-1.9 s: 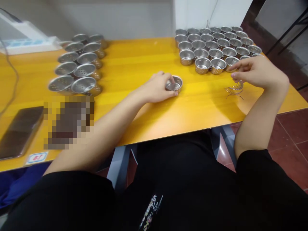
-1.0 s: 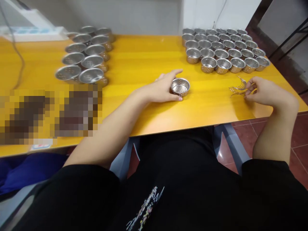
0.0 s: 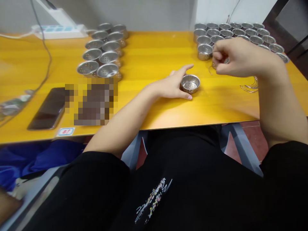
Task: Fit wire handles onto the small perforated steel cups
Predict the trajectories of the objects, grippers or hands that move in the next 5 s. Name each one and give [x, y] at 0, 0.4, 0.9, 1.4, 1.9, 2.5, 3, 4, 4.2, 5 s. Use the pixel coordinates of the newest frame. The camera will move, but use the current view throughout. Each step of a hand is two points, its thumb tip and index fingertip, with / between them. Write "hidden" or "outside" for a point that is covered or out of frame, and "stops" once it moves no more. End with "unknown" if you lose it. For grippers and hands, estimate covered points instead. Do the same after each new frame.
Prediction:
small perforated steel cup: [190, 84] [191, 83] [191, 84] [191, 84] [191, 84] [192, 84] [190, 84] [187, 76] stops
thin curved wire handle: [213, 68] [201, 66] [200, 70] [200, 74] [198, 73] [196, 69] [199, 72] [197, 68] stops
left hand: [191, 103]/[193, 67] [189, 91]/[191, 60] [195, 73]/[190, 58] [194, 72]/[192, 62] [192, 75]/[189, 63] [192, 85]/[192, 67] [191, 99]/[196, 77] [191, 91]/[190, 65] stops
right hand: [223, 72]/[223, 62] [197, 78]/[207, 63] [203, 79]/[208, 71] [199, 84]/[205, 73] [198, 82]/[199, 70] [196, 71]/[198, 61] [198, 70]/[200, 65] [191, 64]/[197, 65] [192, 64]/[198, 63] [193, 64]/[200, 63]

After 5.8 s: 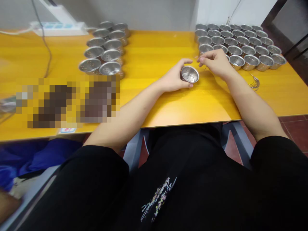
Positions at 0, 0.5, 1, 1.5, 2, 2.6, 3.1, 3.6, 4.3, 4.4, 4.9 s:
thin curved wire handle: [198, 62] [200, 60] [201, 66] [199, 67] [198, 68] [199, 68] [198, 69] [198, 69] [196, 70] stops
right hand: [198, 63]/[203, 64] [193, 51]/[204, 63] [195, 48]/[208, 64] [198, 48]/[207, 67] [192, 55]/[207, 68] [191, 52]/[207, 68] [191, 58]/[207, 68] [188, 59]/[207, 70] [191, 66]/[205, 71] [190, 66]/[204, 71] [189, 66]/[202, 76]

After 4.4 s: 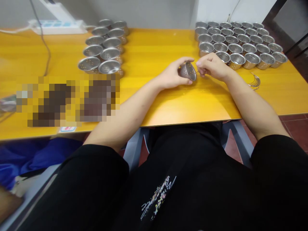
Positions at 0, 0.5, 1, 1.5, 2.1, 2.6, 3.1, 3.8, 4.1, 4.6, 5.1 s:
small perforated steel cup: [188, 71] [188, 71] [188, 71] [188, 71] [187, 72] [186, 72] [185, 65] [185, 69] stops
thin curved wire handle: [196, 69] [195, 69] [196, 68] [196, 68] [193, 70] [193, 73] [191, 73] [191, 70] stops
left hand: [189, 85]/[193, 63] [190, 85]/[193, 63] [189, 85]/[193, 62] [190, 85]/[194, 62] [190, 86]/[195, 64] [194, 89]/[194, 63] [196, 81]/[195, 55] [193, 69]/[192, 59] [195, 66]/[192, 60] [194, 66]/[190, 57] [192, 62]/[189, 56]
right hand: [190, 65]/[204, 69] [189, 64]/[202, 74] [189, 66]/[202, 69] [189, 66]/[202, 70] [186, 71]/[200, 73] [186, 75]/[196, 76] [186, 78]/[194, 77] [188, 71]/[194, 77] [184, 72]/[195, 77] [183, 71]/[192, 77] [183, 68]/[192, 73]

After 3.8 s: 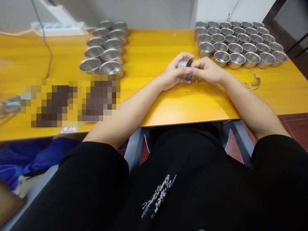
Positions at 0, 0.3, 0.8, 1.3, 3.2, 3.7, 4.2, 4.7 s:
left hand: [193, 69]/[192, 59] [195, 66]/[192, 59] [194, 66]/[190, 57] [192, 62]/[189, 55] [194, 68]/[190, 55] [189, 57]/[190, 58] [189, 60]/[195, 57] [192, 60]/[194, 58]

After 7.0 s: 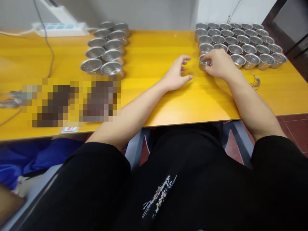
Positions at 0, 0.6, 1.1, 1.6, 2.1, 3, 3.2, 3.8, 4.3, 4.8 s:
small perforated steel cup: [113, 69] [113, 69] [113, 69] [113, 69] [113, 69] [190, 87] stops
left hand: [190, 80]/[190, 63] [185, 79]/[187, 69] unknown
right hand: [198, 70]/[205, 66] [192, 65]/[197, 65] [191, 73]/[190, 73] [190, 75]/[191, 73] [189, 74]/[191, 71] [263, 71]/[264, 70] [256, 75]/[258, 72] unknown

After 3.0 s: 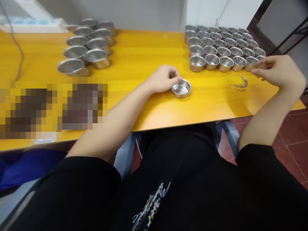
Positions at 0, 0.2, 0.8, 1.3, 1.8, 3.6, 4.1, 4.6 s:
thin curved wire handle: hidden hidden hidden hidden [236, 84] [241, 70] [232, 74] [228, 77]
left hand: [180, 82]/[176, 82] [180, 81]/[176, 82] [180, 82]/[177, 83] [180, 82]/[177, 83] [180, 82]/[177, 83] [183, 81]/[177, 82] [185, 71]/[178, 81] [183, 93]/[184, 82]
right hand: [249, 73]/[250, 72] [243, 76]/[245, 73] unknown

